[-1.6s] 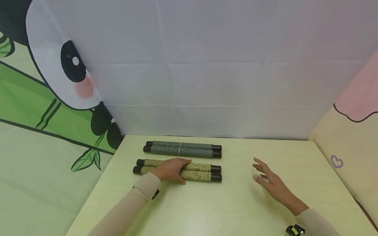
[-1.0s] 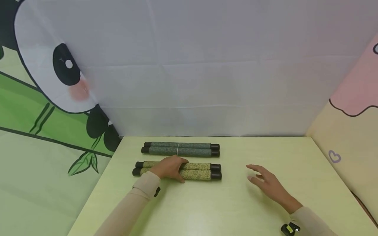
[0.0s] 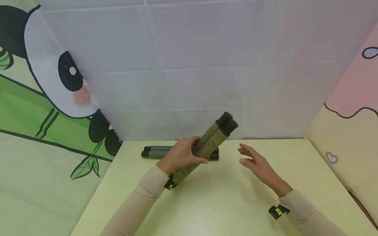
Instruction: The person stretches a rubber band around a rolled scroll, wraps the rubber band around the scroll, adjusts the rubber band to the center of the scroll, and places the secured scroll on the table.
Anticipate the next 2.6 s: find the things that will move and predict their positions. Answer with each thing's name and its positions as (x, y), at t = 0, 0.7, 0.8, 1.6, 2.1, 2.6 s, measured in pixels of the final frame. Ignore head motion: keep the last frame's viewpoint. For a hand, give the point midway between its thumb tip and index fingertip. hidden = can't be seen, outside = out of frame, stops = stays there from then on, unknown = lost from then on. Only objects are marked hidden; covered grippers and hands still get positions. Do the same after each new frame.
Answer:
yellow-green patterned rolled scroll: (201, 151) (221, 143) (222, 143) (230, 144) stops
left hand: (199, 149) (217, 143) (218, 143) (225, 146) (224, 145) (227, 151)
right hand: (234, 151) (233, 127) (232, 126) (227, 123) (228, 121) (223, 120)

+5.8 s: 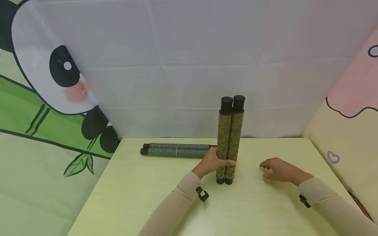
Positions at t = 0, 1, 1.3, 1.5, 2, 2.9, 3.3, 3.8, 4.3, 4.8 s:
white rubber band: (266, 179) (264, 177) (264, 176) (264, 176) (260, 170) (269, 158) (266, 150) (267, 153) (268, 153) (263, 149)
right hand: (255, 172) (259, 174) (260, 173) (259, 174) (254, 166) (261, 148) (263, 141) (259, 145) (260, 145) (254, 142)

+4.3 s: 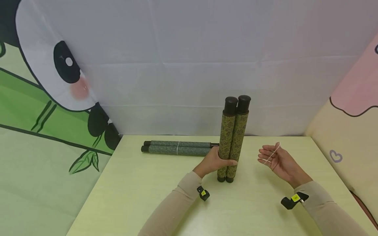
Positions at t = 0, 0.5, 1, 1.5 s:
white rubber band: (272, 155) (266, 150) (267, 139) (270, 110)
right hand: (263, 145) (257, 142) (252, 132) (253, 106)

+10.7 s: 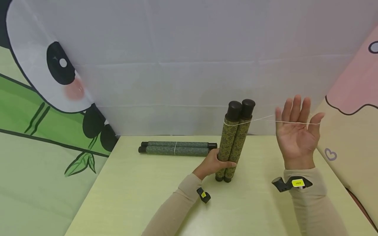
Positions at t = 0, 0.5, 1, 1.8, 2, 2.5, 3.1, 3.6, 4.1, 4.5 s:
white rubber band: (272, 121) (267, 123) (261, 124) (246, 119) (243, 119) (236, 116) (248, 122) (248, 122) (241, 123) hidden
right hand: (308, 105) (295, 107) (266, 105) (234, 110) (230, 111) (225, 111) (243, 110) (244, 103) (228, 115) unknown

